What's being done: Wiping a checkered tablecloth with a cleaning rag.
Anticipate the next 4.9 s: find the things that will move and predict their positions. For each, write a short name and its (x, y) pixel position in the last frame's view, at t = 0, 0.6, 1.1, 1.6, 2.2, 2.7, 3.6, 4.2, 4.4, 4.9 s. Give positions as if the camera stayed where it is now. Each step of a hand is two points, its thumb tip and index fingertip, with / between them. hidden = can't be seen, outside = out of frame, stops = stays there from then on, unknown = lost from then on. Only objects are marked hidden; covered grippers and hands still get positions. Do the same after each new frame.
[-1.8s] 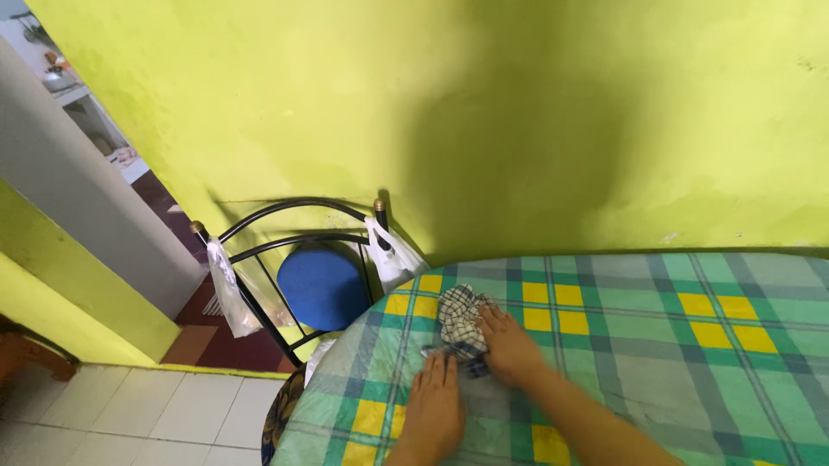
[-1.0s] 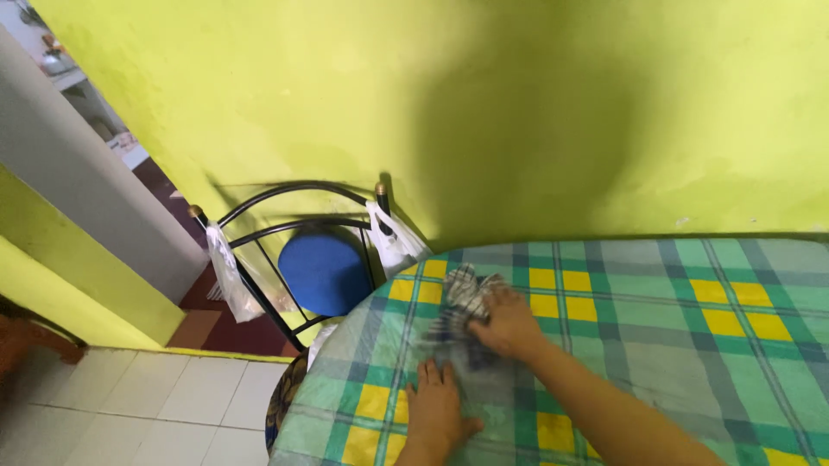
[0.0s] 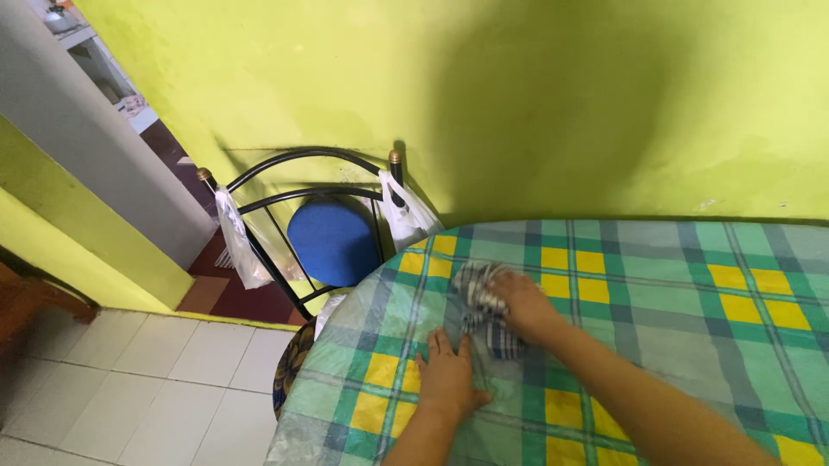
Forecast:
black and white checkered rag: (488, 307) (510, 253) (521, 244) (483, 305) (427, 317) (481, 288) (527, 380) (536, 382) (531, 396) (545, 441)
left hand: (487, 402)/(461, 336) (487, 401)/(461, 335) (488, 400)/(464, 333) (492, 401)/(465, 334) (493, 396)/(463, 337) (496, 401)/(470, 341) (498, 415)/(497, 369) outside/(528, 407) outside/(522, 421) outside/(516, 445)
right hand: (511, 311)/(493, 285) (533, 266)/(523, 242) (535, 261)/(532, 238) (511, 309)/(487, 292) (460, 326)/(429, 303) (515, 298)/(491, 270) (554, 409)/(532, 366) (566, 419)/(541, 378) (568, 425)/(547, 385) outside/(550, 432)

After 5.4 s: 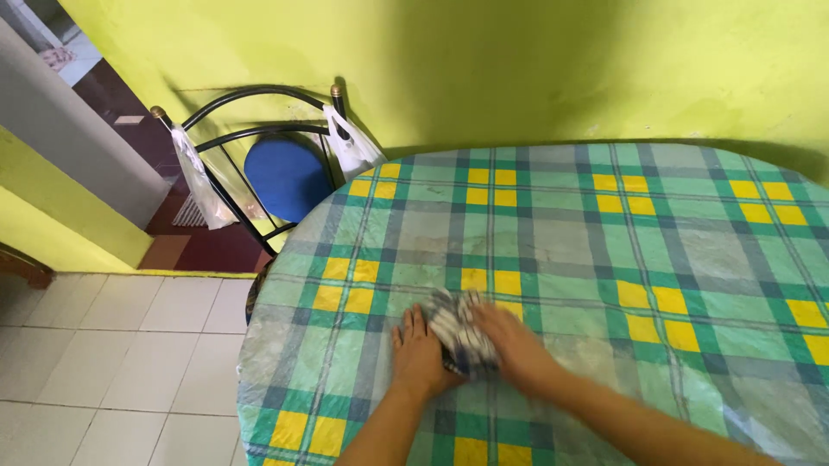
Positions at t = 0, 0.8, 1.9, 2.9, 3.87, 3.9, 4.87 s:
black and white checkered rag: (460, 331) (462, 289) (471, 343) (485, 368) (458, 410) (457, 409) outside
left hand: (466, 381)/(426, 309) (463, 382)/(426, 310) (462, 381)/(428, 310) (455, 381)/(424, 310) (425, 420)/(415, 341) (428, 422)/(415, 341) (381, 414)/(368, 349)
right hand: (497, 353)/(471, 320) (489, 306)/(476, 272) (502, 356)/(488, 318) (519, 375)/(494, 345) (486, 433)/(467, 406) (492, 426)/(468, 398) outside

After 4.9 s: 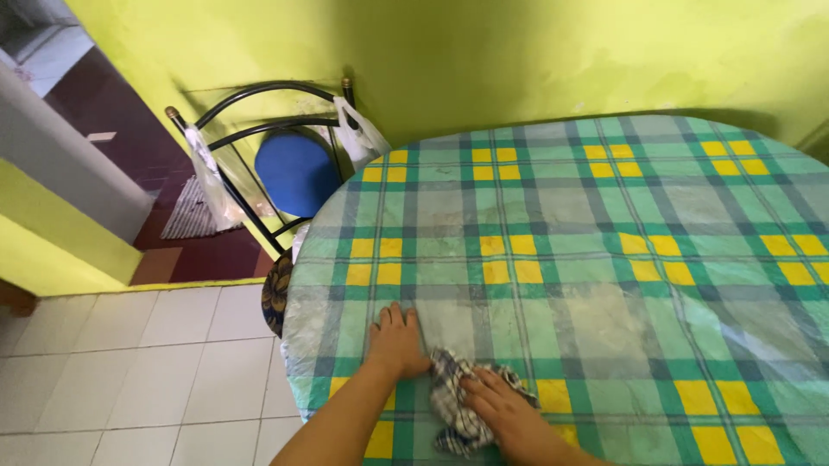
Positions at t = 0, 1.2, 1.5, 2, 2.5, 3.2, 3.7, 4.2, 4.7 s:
black and white checkered rag: (466, 401) outside (554, 356) (552, 445) (560, 397) outside (568, 353) (562, 457) (601, 319)
left hand: (429, 362)/(407, 308) (530, 343)/(514, 313) (548, 347)/(540, 315) (548, 352)/(532, 332) (549, 348)/(529, 326) (550, 361)/(527, 330) (545, 363)/(529, 332) (543, 378)/(524, 334) (591, 353)/(582, 310)
right hand: (488, 422)/(466, 401) (556, 458)/(542, 402) (579, 383)/(560, 341) outside/(573, 444) (583, 435)/(573, 371) outside (586, 383)/(576, 343) outside/(581, 455) (615, 346)/(607, 307)

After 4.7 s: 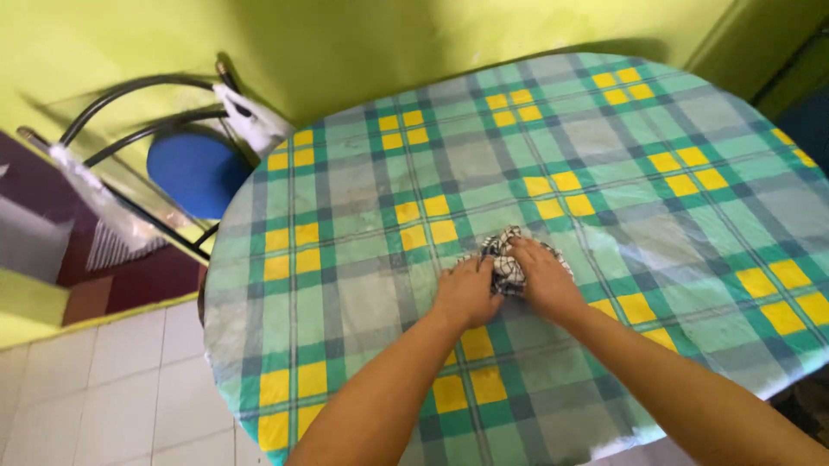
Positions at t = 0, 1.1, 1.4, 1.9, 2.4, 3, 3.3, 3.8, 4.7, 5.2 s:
black and white checkered rag: (508, 264) (545, 284) (551, 290) (599, 234) (565, 283) (666, 226) (583, 279) (695, 226) (553, 266) (646, 227)
left hand: (501, 298)/(489, 260) (520, 305)/(507, 259) (520, 323)/(499, 259) (514, 324)/(498, 258) (510, 323)/(495, 256) (510, 322)/(496, 254) (508, 321)/(494, 254) (507, 319)/(495, 253) (537, 313)/(523, 248) (539, 313)/(527, 240)
right hand: (524, 287)/(511, 252) (584, 305)/(557, 279) (587, 305)/(562, 283) (624, 251)/(613, 228) (603, 298)/(582, 278) (690, 245)/(684, 215) (619, 302)/(598, 276) (730, 243)/(719, 219) (585, 283)/(565, 265) (679, 245)/(661, 224)

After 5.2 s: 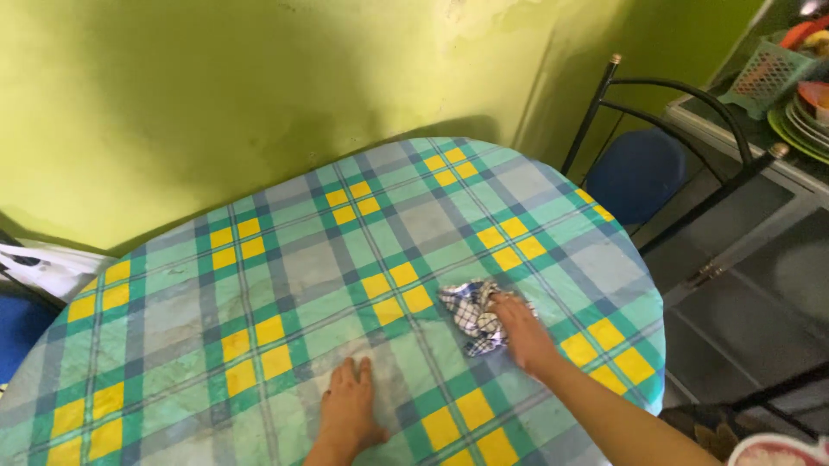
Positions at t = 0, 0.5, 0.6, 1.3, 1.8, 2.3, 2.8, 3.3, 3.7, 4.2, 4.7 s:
black and white checkered rag: (478, 315) (566, 271) (587, 265) (547, 251) (490, 276) (490, 265) (479, 288) (500, 250) (569, 229) (542, 235) (457, 286)
left hand: (383, 442)/(362, 358) (374, 412)/(366, 357) (375, 413)/(365, 359) (423, 358)/(394, 320) (462, 371)/(425, 316) (455, 343)/(419, 313) (463, 305)/(428, 276) (461, 310)/(428, 282) (457, 317)/(424, 293) (455, 315)/(424, 293) (471, 350)/(434, 299)
right hand: (509, 328)/(490, 309) (601, 289)/(579, 269) (617, 279)/(598, 261) (571, 259)/(559, 239) (520, 282)/(498, 272) (514, 269)/(496, 259) (511, 294)/(484, 282) (524, 254)/(508, 244) (593, 242)/(578, 228) (565, 248)/(554, 222) (481, 291)/(458, 280)

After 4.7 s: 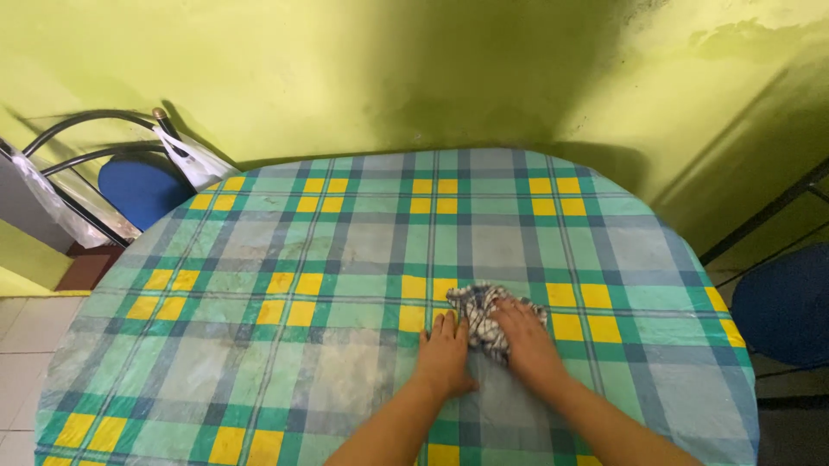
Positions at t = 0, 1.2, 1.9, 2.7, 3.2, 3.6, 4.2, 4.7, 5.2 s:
black and white checkered rag: (490, 317) (706, 280) (479, 292) (536, 224) (632, 225) (690, 248) (491, 316) (579, 312) (685, 318)
left hand: (474, 388)/(462, 318) (474, 387)/(463, 318) (471, 333)/(444, 278) (473, 331)/(443, 275) (473, 332)/(444, 274) (471, 334)/(443, 277) (473, 346)/(452, 285) (480, 364)/(452, 293) (482, 363)/(453, 297)
right hand: (513, 335)/(494, 311) (706, 310)/(722, 283) (501, 315)/(478, 291) (558, 241)/(545, 219) (648, 248)/(639, 223) (694, 276)/(705, 246) (519, 348)/(493, 312) (601, 351)/(587, 309) (709, 362)/(695, 317)

